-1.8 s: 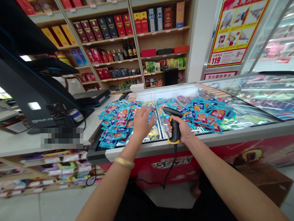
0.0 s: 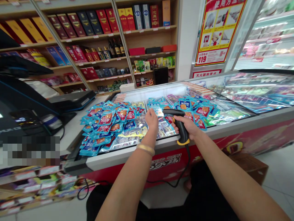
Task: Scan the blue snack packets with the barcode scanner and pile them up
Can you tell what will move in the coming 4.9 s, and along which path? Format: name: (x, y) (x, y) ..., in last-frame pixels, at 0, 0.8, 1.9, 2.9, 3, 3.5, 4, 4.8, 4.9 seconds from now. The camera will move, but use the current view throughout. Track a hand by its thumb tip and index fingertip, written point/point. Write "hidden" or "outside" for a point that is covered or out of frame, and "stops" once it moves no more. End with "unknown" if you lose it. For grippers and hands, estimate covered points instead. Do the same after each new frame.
black and yellow barcode scanner: (180, 125) (158, 128) (182, 121) (182, 120) (183, 121) (182, 121) (183, 121) (180, 123) (179, 123)
blue snack packet: (157, 112) (106, 118) hidden hidden hidden hidden hidden hidden hidden
blue snack packet: hidden hidden (169, 118) (171, 116) (169, 117) (169, 115) (168, 114) (159, 113) (158, 113)
left hand: (151, 107)/(155, 112) (117, 118)/(111, 111) (168, 122)/(165, 112) (169, 119)/(171, 119) (168, 117)/(169, 119) (171, 119)/(171, 119) (171, 121)/(171, 114) (156, 108)/(154, 118) (156, 108)/(155, 118)
right hand: (172, 117)/(173, 121) (151, 120)/(151, 124) (176, 113)/(175, 116) (178, 113)/(177, 116) (179, 113)/(177, 116) (178, 113)/(177, 116) (178, 112)/(177, 116) (174, 114)/(172, 118) (174, 114)/(172, 118)

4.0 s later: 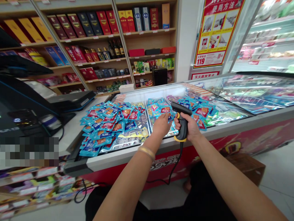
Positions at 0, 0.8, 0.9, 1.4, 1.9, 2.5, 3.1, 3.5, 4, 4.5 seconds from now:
black and yellow barcode scanner: (183, 121) (180, 123) (180, 123) (180, 123) (179, 124) (153, 136) (177, 128) (183, 125) (182, 127) (181, 128)
blue snack packet: (168, 114) (159, 113) (159, 113) (160, 112) (157, 113) (117, 139) (122, 142) stops
blue snack packet: hidden hidden hidden hidden hidden hidden hidden (169, 120) (156, 118) (157, 117)
left hand: (171, 122)/(171, 115) (157, 108)/(155, 118) (157, 109)/(155, 118) (157, 109)/(159, 115) (156, 112)/(159, 114) (123, 143)/(130, 138) (159, 129)/(158, 121) (169, 123)/(169, 120) (152, 119)/(155, 125) (154, 120)/(156, 124)
right hand: (179, 113)/(177, 116) (174, 115)/(173, 119) (174, 115)/(173, 119) (174, 114)/(173, 119) (173, 115)/(172, 119) (143, 130)/(145, 134) (168, 120)/(169, 123) (176, 117)/(178, 120) (176, 120)/(176, 123) (173, 122)/(175, 124)

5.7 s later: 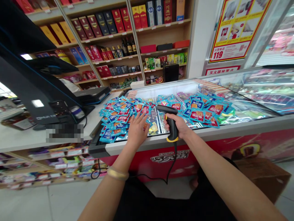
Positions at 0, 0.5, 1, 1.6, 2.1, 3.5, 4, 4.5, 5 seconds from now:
black and yellow barcode scanner: (171, 122) (191, 117) (190, 118) (187, 120) (170, 125) (214, 113) (203, 115) (195, 122) (192, 123)
blue snack packet: (140, 122) (144, 127) (144, 127) (144, 127) hidden hidden hidden hidden hidden
blue snack packet: hidden (180, 107) (174, 107) (166, 108) (140, 120) (143, 122) stops
blue snack packet: hidden hidden hidden hidden hidden (193, 110) (177, 112) (168, 108) (165, 107)
left hand: (148, 124)/(149, 116) (180, 110)/(177, 105) unknown
right hand: (165, 115)/(165, 118) (187, 108)/(186, 111) (184, 109)/(185, 113) (179, 113)/(181, 117) (162, 117)/(164, 121) (208, 106)/(208, 108) (196, 108)/(196, 112) (187, 115)/(186, 118) (184, 116)/(184, 120)

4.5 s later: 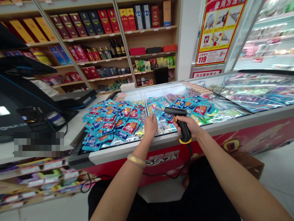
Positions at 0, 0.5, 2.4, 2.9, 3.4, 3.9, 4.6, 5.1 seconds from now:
black and yellow barcode scanner: (182, 124) (179, 126) (192, 119) (191, 121) (190, 122) (170, 124) (165, 124) (199, 115)
blue snack packet: (156, 111) (153, 110) (128, 122) (128, 122) (128, 122) hidden hidden hidden
blue snack packet: hidden hidden (164, 110) (164, 108) (165, 107) (134, 111) (125, 122) (125, 122)
left hand: (154, 115)/(157, 118) (150, 117)/(152, 110) (163, 110)/(167, 114) (158, 107)/(163, 118) (158, 108)/(163, 118) (136, 116)/(135, 109) (137, 123)/(132, 112) (177, 116)/(170, 109)
right hand: (174, 118)/(174, 120) (171, 119)/(171, 122) (187, 111)/(186, 114) (186, 114)/(183, 118) (184, 116)/(182, 119) (164, 117)/(163, 120) (159, 118)/(158, 121) (194, 108)/(192, 111)

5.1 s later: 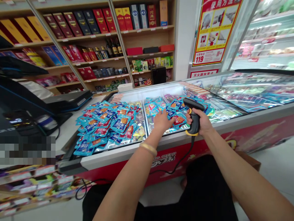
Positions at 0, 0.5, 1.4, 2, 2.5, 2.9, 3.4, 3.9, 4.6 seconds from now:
black and yellow barcode scanner: (195, 116) (190, 121) (187, 123) (160, 129) (186, 119) (197, 117) (195, 120) (194, 122) (166, 126)
blue snack packet: (170, 114) (157, 108) (154, 107) (117, 119) (119, 119) (119, 119) (119, 119) (119, 119) hidden
blue snack packet: hidden hidden hidden hidden (168, 124) (170, 120) (161, 108) (163, 110) (124, 109)
left hand: (174, 117)/(167, 110) (152, 106)/(159, 108) (150, 106)/(156, 108) (124, 122)/(121, 116) (155, 120)/(151, 110) (182, 126)/(175, 113) (159, 108)/(164, 118) (162, 108)/(162, 120) (126, 111)/(127, 105)
right hand: (190, 109)/(189, 112) (184, 114)/(183, 117) (179, 117)/(179, 120) (152, 123)/(153, 126) (180, 112)/(178, 115) (192, 111)/(189, 113) (190, 113)/(189, 116) (187, 116)/(185, 118) (159, 121)/(159, 122)

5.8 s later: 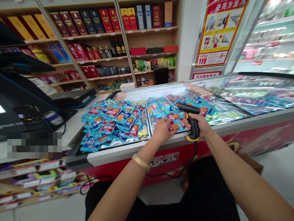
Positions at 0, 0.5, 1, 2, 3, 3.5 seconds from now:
black and yellow barcode scanner: (193, 121) (191, 124) (190, 126) (160, 127) (201, 121) (187, 124)
blue snack packet: (174, 126) (159, 115) (162, 114) (105, 112) (113, 112) (113, 112)
blue snack packet: (173, 116) (173, 116) (173, 116) (173, 116) (174, 118) (159, 111)
left hand: (176, 132)/(172, 121) (153, 112)/(161, 119) (158, 112)/(157, 124) (112, 108)/(111, 105) (175, 122)/(173, 117) (153, 111)/(159, 114)
right hand: (188, 115)/(185, 117) (185, 117)/(182, 120) (182, 121)/(181, 124) (154, 121)/(154, 124) (196, 113)/(193, 116) (181, 116)/(179, 119)

